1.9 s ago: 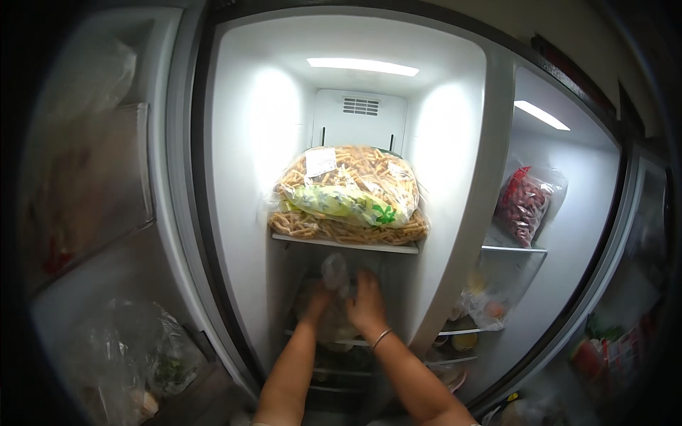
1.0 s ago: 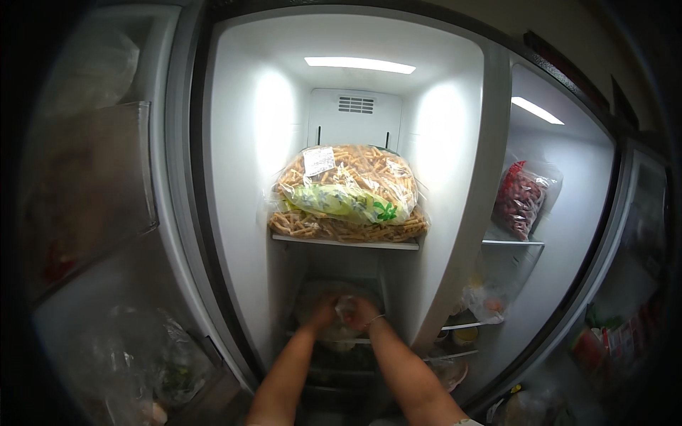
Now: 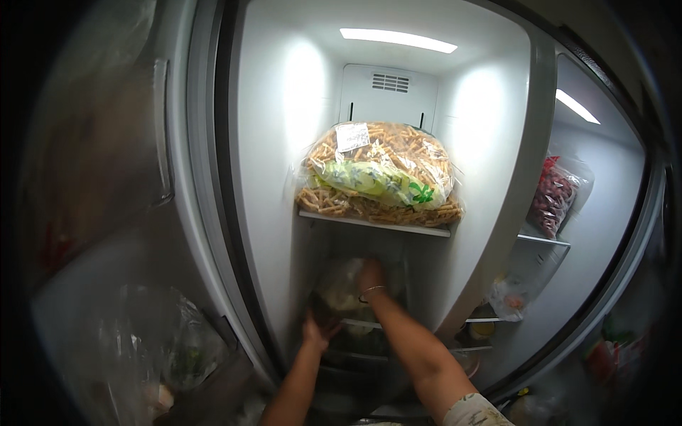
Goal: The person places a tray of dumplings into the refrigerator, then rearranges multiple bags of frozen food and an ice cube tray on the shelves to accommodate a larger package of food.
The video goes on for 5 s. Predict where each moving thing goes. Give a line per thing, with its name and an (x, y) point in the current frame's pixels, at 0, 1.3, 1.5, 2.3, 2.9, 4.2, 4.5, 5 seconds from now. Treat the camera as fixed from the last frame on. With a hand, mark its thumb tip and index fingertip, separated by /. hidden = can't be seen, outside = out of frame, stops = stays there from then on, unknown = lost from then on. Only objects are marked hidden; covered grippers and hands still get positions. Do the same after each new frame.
white plastic bag of frozen food: (343, 292) (374, 111) (374, 103) (377, 115) (383, 117) (386, 124) stops
left hand: (308, 309)/(320, 309) (326, 120)/(375, 113) (333, 103)/(368, 106) (368, 136)/(348, 116) (374, 136)/(360, 110) (391, 313)/(386, 305) stops
right hand: (362, 267)/(360, 261) (419, 90)/(421, 73) (405, 84)/(406, 79) (397, 92)/(406, 84) (400, 112)/(414, 113) (446, 372)/(451, 358) (435, 327)/(474, 297) (427, 322)/(466, 296)

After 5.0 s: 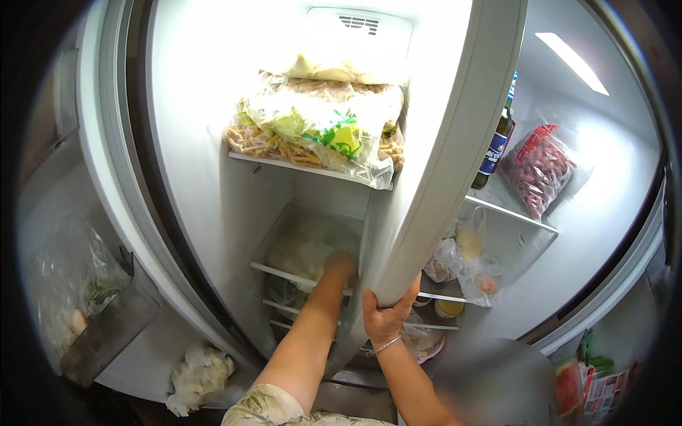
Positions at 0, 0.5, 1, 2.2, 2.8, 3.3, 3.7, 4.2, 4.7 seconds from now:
left hand: (352, 275)/(347, 264) (334, 264)/(324, 263) (312, 272)/(314, 277) (313, 272)/(308, 260) (315, 276)/(311, 265) (315, 278)/(312, 267) (315, 291)/(314, 295) (352, 285)/(352, 281) (332, 310)/(332, 310)
right hand: (362, 291)/(415, 268) (360, 292)/(412, 266) (366, 295)/(417, 270) (373, 307)/(425, 287) (385, 310)/(431, 290) (382, 308)/(426, 288) (370, 304)/(420, 280) (366, 300)/(412, 276) (368, 303)/(412, 280)

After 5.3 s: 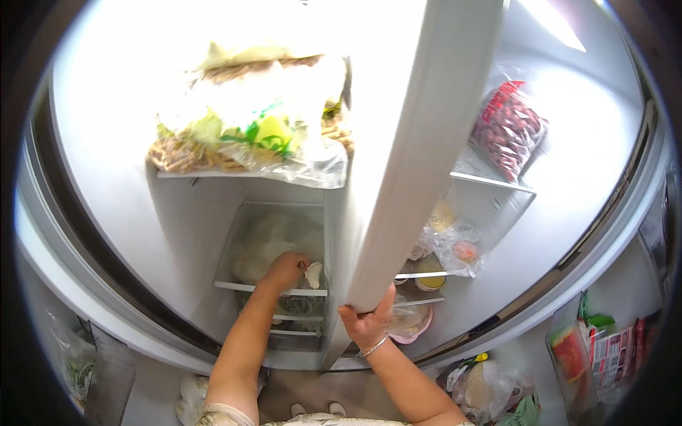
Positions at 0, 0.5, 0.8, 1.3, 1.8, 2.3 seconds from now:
left hand: (305, 269)/(308, 266) (295, 295)/(293, 293) (310, 357)/(312, 353) (317, 292)/(313, 273) (306, 383)/(308, 367) outside
right hand: (337, 310)/(383, 271) (338, 303)/(382, 264) (330, 302)/(372, 263) (389, 304)/(392, 265) (375, 315)/(383, 289) (304, 394)/(303, 372)

